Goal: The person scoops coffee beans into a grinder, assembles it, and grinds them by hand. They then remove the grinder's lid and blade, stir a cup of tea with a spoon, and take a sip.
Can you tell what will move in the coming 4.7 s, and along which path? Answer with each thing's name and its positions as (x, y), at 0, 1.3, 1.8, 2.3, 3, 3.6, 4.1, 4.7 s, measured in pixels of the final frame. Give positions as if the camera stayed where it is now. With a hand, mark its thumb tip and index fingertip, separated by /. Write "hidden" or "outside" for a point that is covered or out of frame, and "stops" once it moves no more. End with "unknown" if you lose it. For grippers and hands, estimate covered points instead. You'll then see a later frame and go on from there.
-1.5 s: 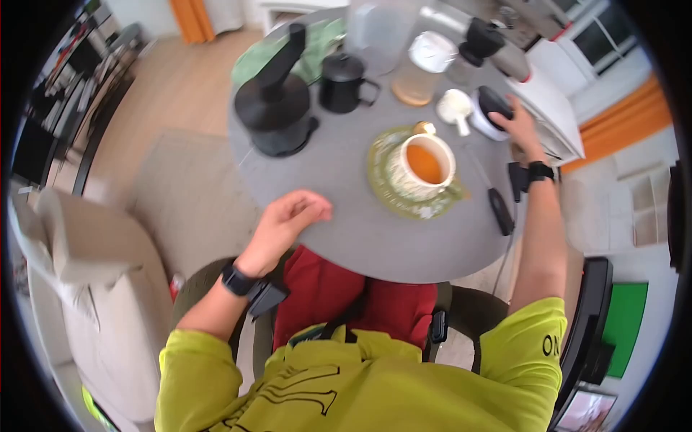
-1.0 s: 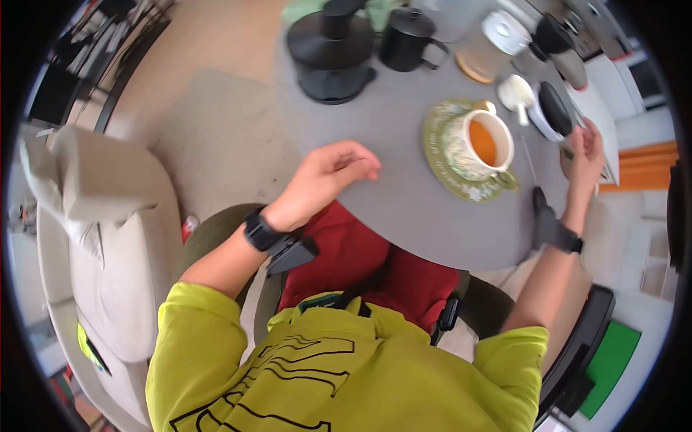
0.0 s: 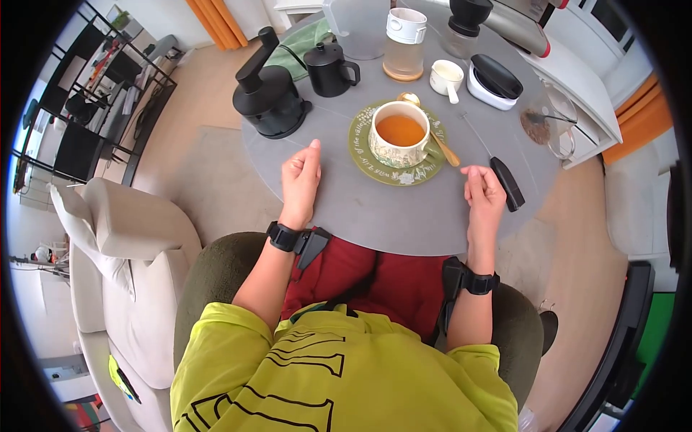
long black spoon: (551, 118) (552, 114) (559, 100) (553, 114) (572, 114) (547, 82) (520, 69) (590, 96)
left hand: (314, 142)/(314, 172) (333, 164)/(329, 179) (324, 190)/(323, 193) stops
right hand: (471, 167)/(461, 171) (566, 110)/(569, 119) (573, 100)/(571, 94) (572, 106)/(569, 106) (596, 138)/(593, 135) (579, 101)/(573, 97) (538, 69)/(540, 68) (616, 117)/(614, 114)

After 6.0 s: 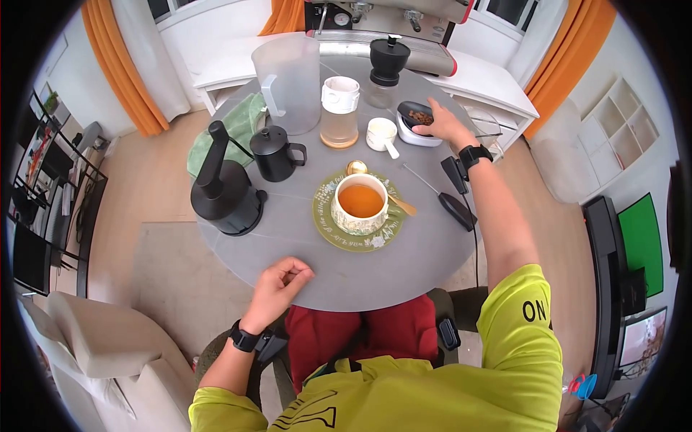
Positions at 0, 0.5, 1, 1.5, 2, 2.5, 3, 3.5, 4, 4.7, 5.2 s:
black oval dosing tray: (417, 114) (416, 104) (412, 91) (320, 32) (281, 32) (373, 27) (414, 109) (408, 113) (396, 131) stops
right hand: (414, 132)/(427, 101) (416, 126)/(429, 84) (412, 110)/(427, 72) (332, 44)/(344, 1) (323, 41)/(298, 3) (388, 45)/(409, 6) (420, 125)/(433, 92) (416, 128)/(429, 98) (406, 141)/(406, 154) (391, 144)/(382, 159) (400, 130)/(392, 138)

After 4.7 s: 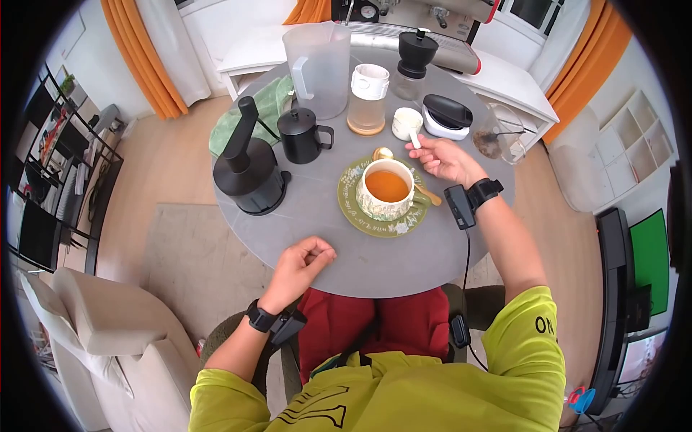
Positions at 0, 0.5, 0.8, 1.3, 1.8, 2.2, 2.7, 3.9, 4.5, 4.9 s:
small white cup with straight handle: (407, 123) (413, 111) (414, 55) (384, 50) (374, 50) (418, 50) (414, 125) (400, 126) stops
right hand: (417, 134)/(407, 149) (427, 120)/(419, 128) (430, 70)/(425, 82) (399, 64)/(408, 71) (395, 72)/(408, 70) (433, 64)/(429, 76) (432, 132)/(427, 144) (356, 88)/(376, 58) (360, 77)/(379, 45) (366, 77)/(389, 49)

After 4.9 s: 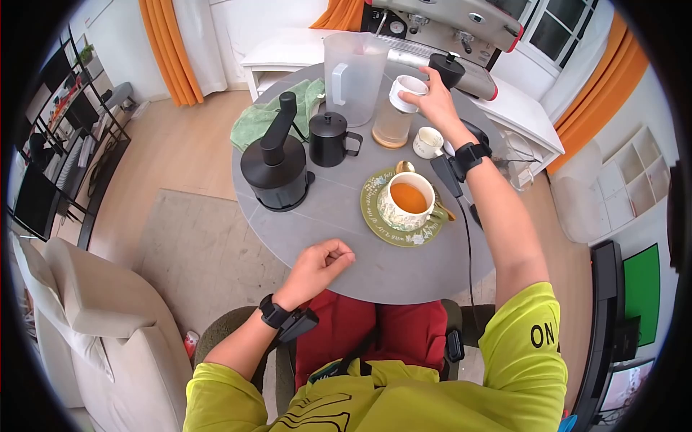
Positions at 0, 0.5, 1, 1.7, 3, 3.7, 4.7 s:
small white cup with straight handle: (428, 141) (428, 141) (428, 141) (437, 155) (434, 149) stops
white cup-shaped filter: (408, 93) (439, 127) (436, 126) (447, 136) hidden hidden hidden
right hand: (400, 92)/(423, 69) (432, 129)/(452, 107) (428, 138)/(451, 114) (455, 165)/(461, 164) (392, 116)/(410, 75) (392, 118)/(407, 73) (394, 112)/(416, 76)

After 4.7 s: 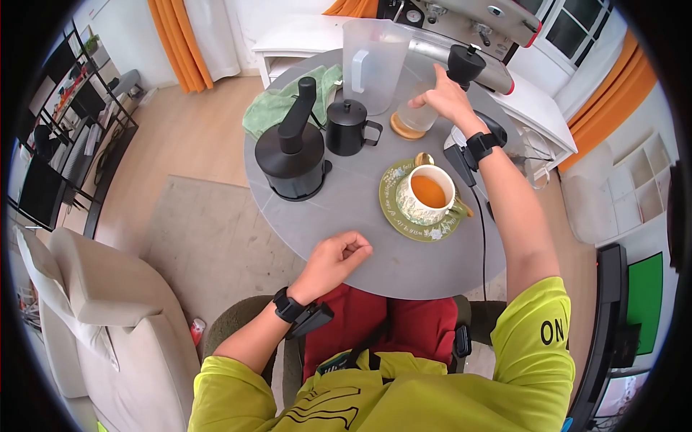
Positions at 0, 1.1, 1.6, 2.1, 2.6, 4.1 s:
white cup-shaped filter: hidden (474, 125) (474, 125) (474, 125) (477, 132) (434, 73)
right hand: (415, 103)/(438, 67) (409, 114)/(424, 72) (403, 114)/(422, 72) (505, 121)/(514, 114) (466, 142)/(483, 115) (425, 78)/(445, 47)

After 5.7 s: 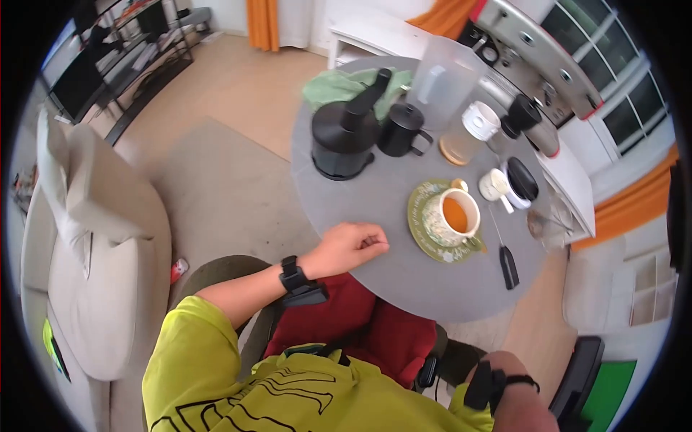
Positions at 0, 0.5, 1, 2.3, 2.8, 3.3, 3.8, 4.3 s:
small white cup with straight handle: (494, 185) (494, 185) (494, 185) (504, 186) (503, 185) (506, 176) (530, 122) (509, 103)

